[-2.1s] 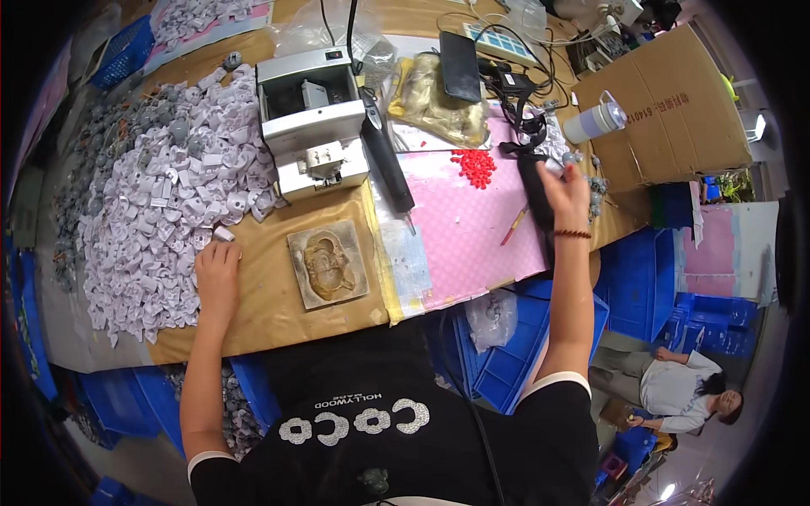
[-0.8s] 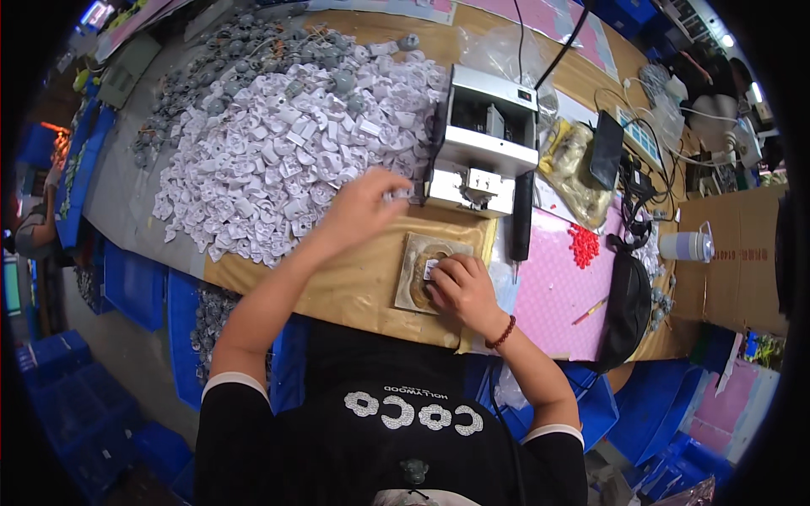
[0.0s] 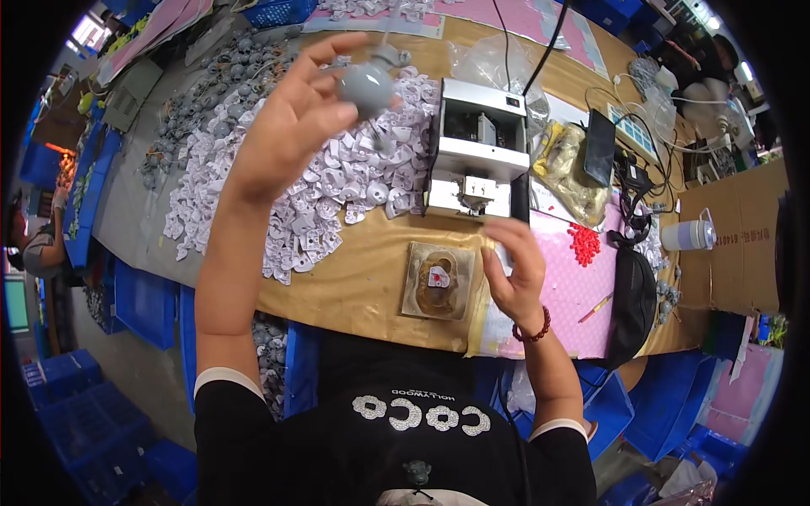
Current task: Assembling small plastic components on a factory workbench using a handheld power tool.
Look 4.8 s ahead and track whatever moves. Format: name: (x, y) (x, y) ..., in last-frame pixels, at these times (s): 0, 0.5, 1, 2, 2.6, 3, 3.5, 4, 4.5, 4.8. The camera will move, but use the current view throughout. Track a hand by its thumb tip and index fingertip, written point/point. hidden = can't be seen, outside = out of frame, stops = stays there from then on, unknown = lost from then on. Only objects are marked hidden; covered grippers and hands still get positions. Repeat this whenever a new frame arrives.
black electric screwdriver: (520, 200) (520, 200) (520, 200) (520, 200) (520, 200) (520, 200) (520, 200) (606, 223) (529, 146) (530, 225)
grey round plastic part with string: (366, 89) (412, 263) (426, 297) (477, 290) (460, 273) (444, 269) (444, 279) (443, 278) stops
left hand: (357, 114)/(360, 42) (413, 290)/(428, 231) (429, 328)/(427, 325) (422, 298)/(434, 277) (420, 295)/(434, 281) (419, 295)/(433, 281) (435, 282)/(442, 265) stops
right hand: (479, 252)/(488, 228) (479, 261)/(474, 242) (449, 289)/(438, 276) (495, 291)/(489, 274) (462, 282)/(461, 258) (447, 279)/(449, 256) (504, 223)/(520, 206) (537, 212)/(584, 179) (474, 165)/(496, 132) (458, 246)/(486, 194)

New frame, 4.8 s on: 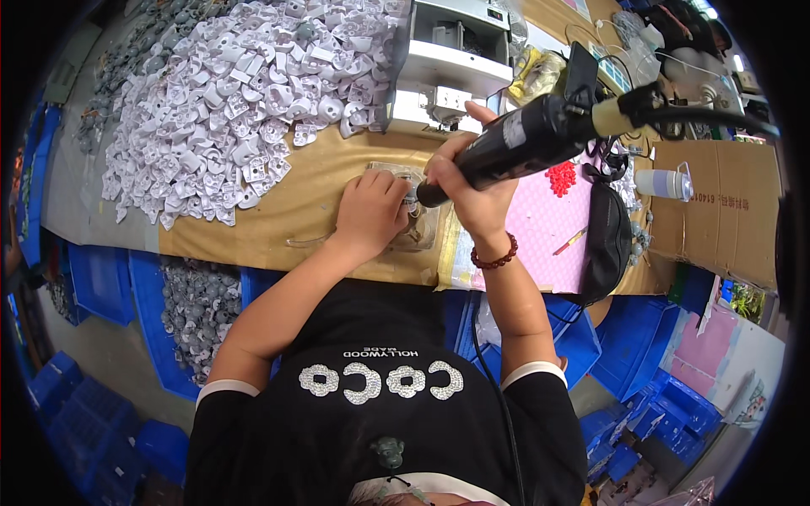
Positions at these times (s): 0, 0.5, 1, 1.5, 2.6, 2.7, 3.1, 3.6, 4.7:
black electric screwdriver: (519, 142) (513, 175) (483, 222) (533, 127) (492, 137) stops
white plastic shell: hidden hidden hidden hidden hidden hidden hidden (295, 116) (401, 199)
left hand: (399, 207)/(406, 190) (398, 206)/(406, 190) (398, 209)/(405, 191) (401, 208)/(403, 181) (256, 286)/(262, 262) (270, 217)/(278, 192) (296, 122)/(311, 110) (287, 137)/(301, 121) (382, 205)/(385, 173)
right hand: (433, 162)/(468, 103) (419, 190)/(446, 134) (406, 214)/(433, 180) (502, 133)/(512, 119) (439, 186)/(430, 189) (442, 190)/(434, 192) (545, 175)/(543, 168) (536, 165)/(535, 157) (408, 221)/(406, 206)

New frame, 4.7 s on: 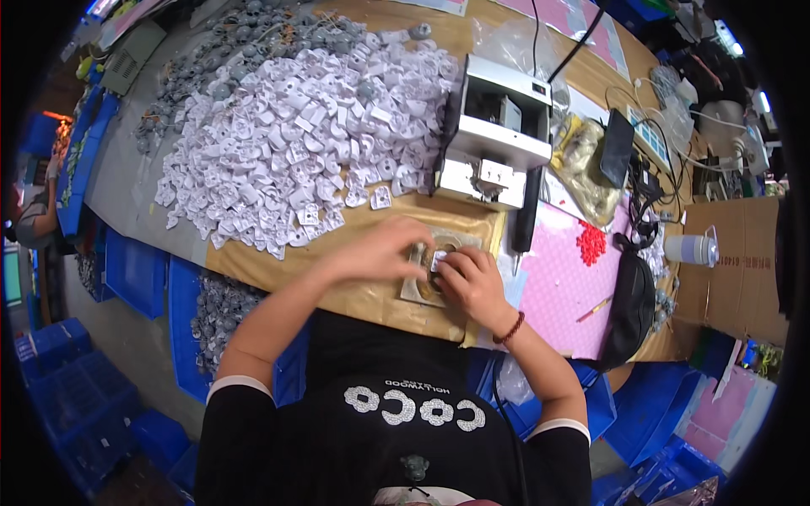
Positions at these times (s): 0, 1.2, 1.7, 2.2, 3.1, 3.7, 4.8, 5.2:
grey round plastic part with string: hidden (417, 293) (410, 295) (416, 298) (416, 289) (410, 242) (482, 276) (485, 259)
left hand: (421, 264)/(427, 235) (439, 259)/(449, 266) (423, 301)/(420, 284) (425, 305)/(428, 290) (427, 296)/(428, 278) (429, 243)/(426, 236) (421, 281)/(440, 264) (422, 279)/(441, 265)
right hand: (444, 280)/(443, 267) (467, 266)/(463, 246) (445, 286)/(442, 275) (445, 285)/(442, 270) (453, 271)/(447, 259) (452, 283)/(443, 267) (496, 284)/(493, 267) (481, 264)/(485, 251)

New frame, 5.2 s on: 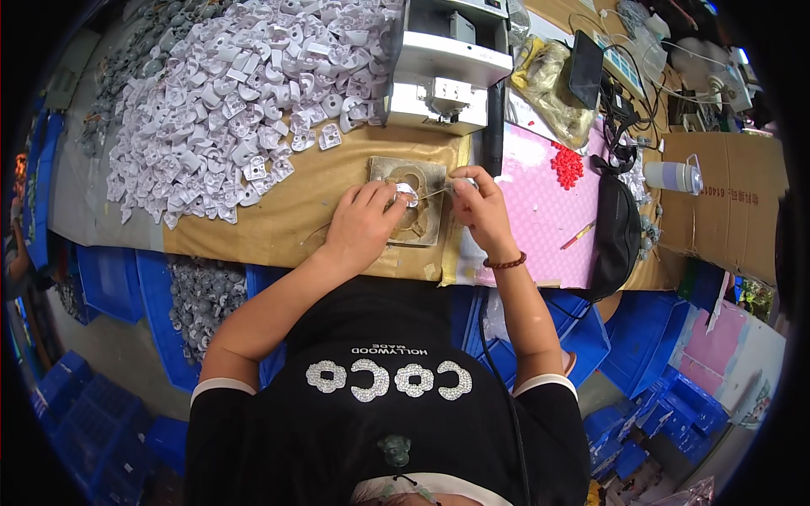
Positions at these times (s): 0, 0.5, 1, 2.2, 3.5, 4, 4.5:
black electric screwdriver: (494, 128) (494, 128) (494, 128) (508, 41) (503, 188) (481, 218) (520, 125)
grey round plastic part with string: (453, 187) (416, 193) (414, 182) (411, 194) stops
left hand: (387, 217)/(404, 199) (386, 219)/(402, 203) (403, 203)/(410, 181) stops
right hand: (449, 192)/(452, 179) (417, 204)/(419, 191) (411, 192)/(423, 175) (448, 62)/(476, 24) (413, 195)/(441, 136) (406, 206)/(430, 160) (499, 135)/(510, 121)

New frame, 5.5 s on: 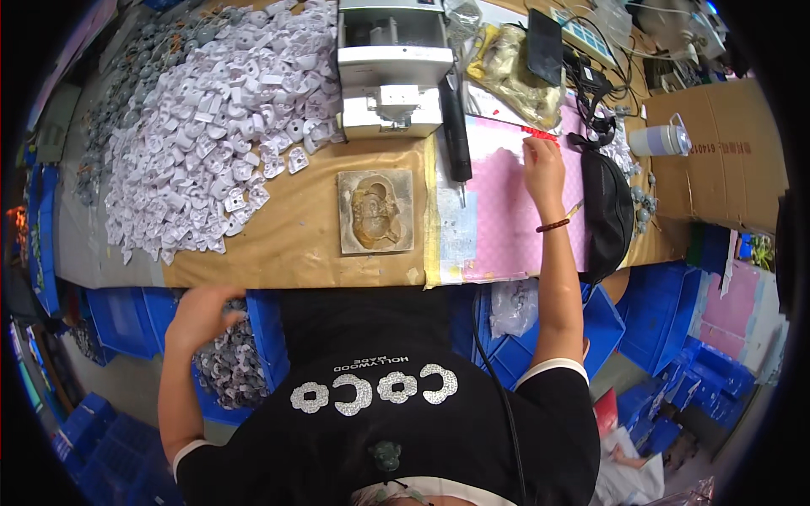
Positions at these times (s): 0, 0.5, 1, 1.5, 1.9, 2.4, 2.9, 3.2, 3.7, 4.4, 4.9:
white plastic shell: hidden (293, 151) (380, 219) (369, 204) stops
grey round plastic part with string: hidden hidden hidden outside outside outside outside (351, 87) (365, 229) (360, 236) (393, 224)
tiny red plastic piece: hidden hidden (410, 194) (398, 198) (388, 201) (375, 205) (375, 205) (375, 205) hidden hidden hidden
left hand: (239, 303)/(241, 287) (308, 174)/(309, 159) (369, 224)/(371, 214) (368, 225)/(371, 189) (300, 123)/(302, 106) outside outside (312, 110)/(340, 75) (386, 244)/(379, 193) (368, 247)/(362, 218) (355, 237)/(361, 202)
right hand: (524, 147)/(523, 143) (524, 149)/(522, 140) (414, 198)/(417, 194) (379, 220)/(379, 208) (384, 217)/(383, 203) (437, 200)/(436, 194) (432, 174)/(430, 167) (385, 134)/(399, 95) (397, 204)/(386, 188) (390, 221)/(374, 205) (397, 223)/(376, 206)

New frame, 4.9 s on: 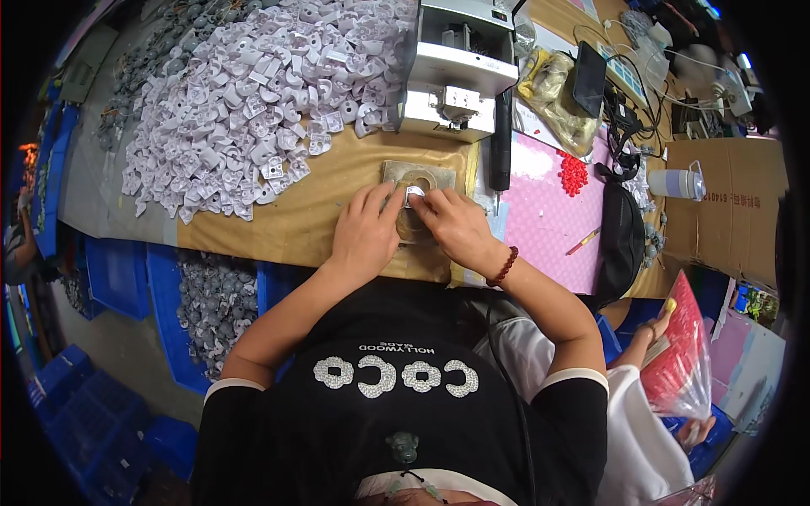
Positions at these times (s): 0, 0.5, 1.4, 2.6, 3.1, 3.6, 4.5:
black electric screwdriver: (501, 142) (501, 142) (501, 142) (501, 142) (501, 142) (535, 116) (520, 117)
grey round plastic part with string: (428, 220) (460, 214) (435, 190) (427, 192) (424, 185) (422, 197) (422, 197)
left hand: (389, 227)/(402, 193) (400, 222)/(413, 198) (399, 221)/(413, 202) (397, 223)/(408, 207) (413, 206)/(421, 186) stops
right hand: (432, 220)/(415, 200) (468, 223)/(467, 207) (437, 200)/(434, 176) (427, 203)/(424, 177) (442, 183)/(447, 158) (509, 129)/(542, 112) (444, 147)/(469, 96)

